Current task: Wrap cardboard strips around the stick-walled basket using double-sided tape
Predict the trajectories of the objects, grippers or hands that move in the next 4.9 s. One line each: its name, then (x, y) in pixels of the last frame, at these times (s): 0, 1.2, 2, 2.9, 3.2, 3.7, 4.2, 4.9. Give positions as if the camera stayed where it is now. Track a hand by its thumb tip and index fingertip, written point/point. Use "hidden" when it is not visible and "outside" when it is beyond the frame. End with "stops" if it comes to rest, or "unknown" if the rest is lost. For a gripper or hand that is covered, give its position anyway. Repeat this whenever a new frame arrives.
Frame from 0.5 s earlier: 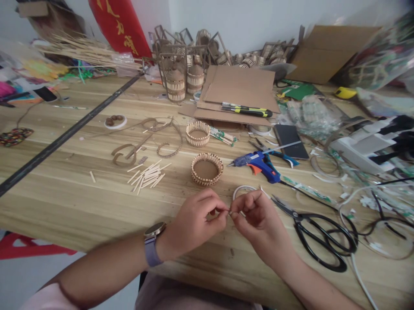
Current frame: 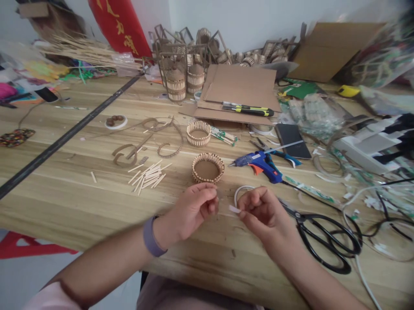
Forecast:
short brown cardboard strip: (217, 205) (232, 230) (220, 186) (213, 181) (213, 181) (213, 181) (213, 181) hidden
small white tape backing piece: (235, 209) hidden (253, 240) stops
left hand: (222, 193)/(216, 199) (235, 234)/(215, 244) (205, 189)/(210, 177) (210, 184)/(211, 183) stops
right hand: (237, 210)/(255, 208) (231, 226)/(233, 228) (226, 187)/(225, 192) (217, 184)/(215, 187) (216, 184)/(215, 187) (217, 184)/(214, 186) (218, 183)/(215, 185) (216, 187)/(211, 173)

